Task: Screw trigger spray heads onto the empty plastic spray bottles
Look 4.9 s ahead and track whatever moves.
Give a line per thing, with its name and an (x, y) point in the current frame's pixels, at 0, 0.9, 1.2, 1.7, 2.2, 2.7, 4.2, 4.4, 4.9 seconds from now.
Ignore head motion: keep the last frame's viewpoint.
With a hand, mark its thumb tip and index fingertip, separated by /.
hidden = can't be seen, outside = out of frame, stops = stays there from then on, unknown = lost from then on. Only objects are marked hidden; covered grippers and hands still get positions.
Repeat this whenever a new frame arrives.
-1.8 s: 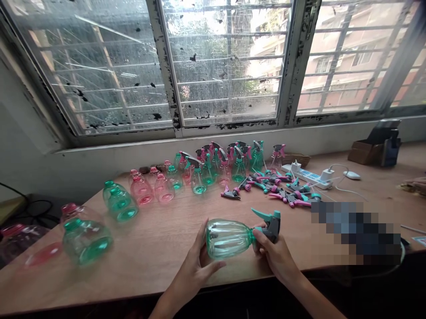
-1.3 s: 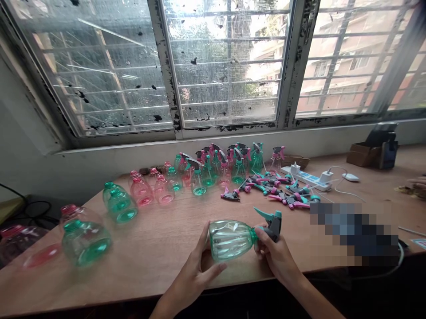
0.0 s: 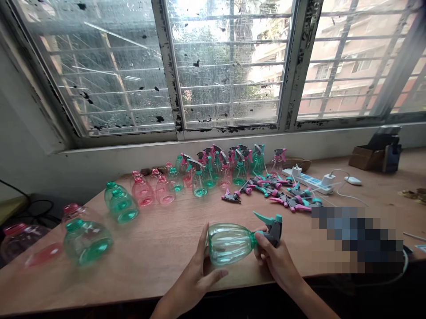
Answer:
left hand: (225, 268)/(206, 223) (225, 265)/(208, 223) (226, 267)/(204, 222) (227, 268)/(208, 222) (225, 264)/(210, 223) (224, 263)/(212, 225) (224, 268)/(209, 224) (223, 265)/(208, 225) (220, 258)/(217, 225)

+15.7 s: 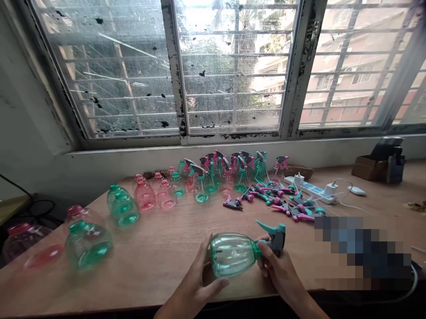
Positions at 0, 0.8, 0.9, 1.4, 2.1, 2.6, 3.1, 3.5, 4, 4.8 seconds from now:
left hand: (225, 277)/(213, 232) (224, 275)/(213, 230) (225, 275)/(213, 230) (225, 275)/(213, 230) (222, 272)/(211, 231) (223, 274)/(211, 230) (225, 274)/(212, 229) (224, 270)/(215, 231) (218, 268)/(210, 231) (220, 272)/(209, 229)
right hand: (259, 242)/(259, 246) (259, 242)/(258, 246) (259, 242)/(258, 247) (261, 242)/(260, 246) (261, 240)/(257, 249) (261, 239)/(261, 251) (260, 239)/(261, 252) (260, 240)/(260, 252) (259, 239)/(261, 261) (258, 239)/(257, 261)

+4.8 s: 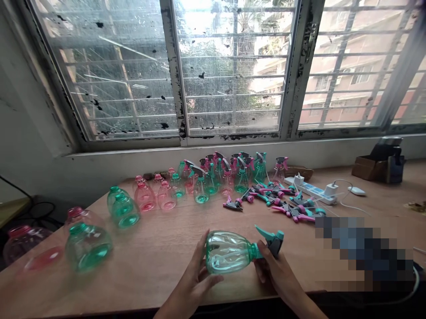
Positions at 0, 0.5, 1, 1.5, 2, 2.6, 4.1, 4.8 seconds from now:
green plastic bottle: (228, 253) (219, 254) (221, 255) (222, 258) (218, 245) (215, 256) (218, 257) (232, 218)
teal and grey trigger spray head: (272, 244) (265, 265) (264, 248) (265, 251) (264, 269) (261, 268) (260, 254) (253, 200)
left hand: (220, 274)/(208, 231) (202, 247)/(205, 231) (214, 257)/(207, 230) (211, 260)/(206, 231) (201, 250)/(209, 238) (200, 241)/(210, 244) (208, 251)/(212, 241) (208, 249)/(208, 233)
right hand: (257, 240)/(257, 262) (246, 264)/(248, 263) (250, 248)/(245, 255) (252, 252)/(250, 241) (249, 271)/(242, 254) (246, 268)/(242, 266) (246, 258)/(250, 271) (248, 208)/(250, 207)

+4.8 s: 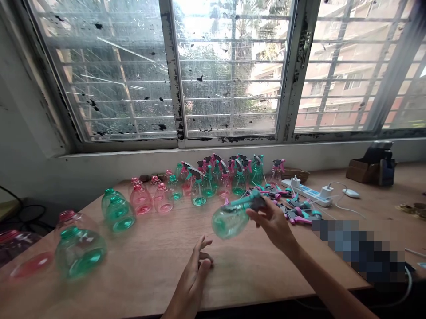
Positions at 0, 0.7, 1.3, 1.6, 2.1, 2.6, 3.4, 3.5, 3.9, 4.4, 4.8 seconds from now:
green plastic bottle: (230, 221) (214, 196) stops
teal and grey trigger spray head: (252, 203) (216, 177) (213, 175) stops
pink plastic bottle: (163, 200) (163, 200) (163, 200) (163, 200) (173, 207) (210, 257) (218, 257) (216, 258) (220, 257) (225, 251) (226, 254)
pink and grey trigger spray head: (230, 208) (230, 208) (230, 208) (230, 208) (226, 214) (266, 211) (263, 210) (270, 214) (242, 236) (263, 236) (266, 243)
left hand: (205, 254)/(206, 236) (205, 250)/(214, 268) (196, 217)/(195, 220) (176, 194)/(163, 186) (181, 200)/(178, 192) (225, 261)/(215, 235) (233, 284)/(215, 235) (231, 279)/(214, 235) (232, 278)/(218, 238) (225, 269)/(216, 235) (223, 267)/(210, 234)
right hand: (246, 211)/(248, 209) (212, 183)/(218, 183) (213, 183)/(216, 178) (215, 188)/(226, 177) (225, 220)/(227, 216) (277, 215)/(266, 205) (278, 195)/(265, 210) (285, 198)/(271, 211) (237, 243)/(237, 236) (254, 234)/(253, 256) (251, 247)/(251, 248)

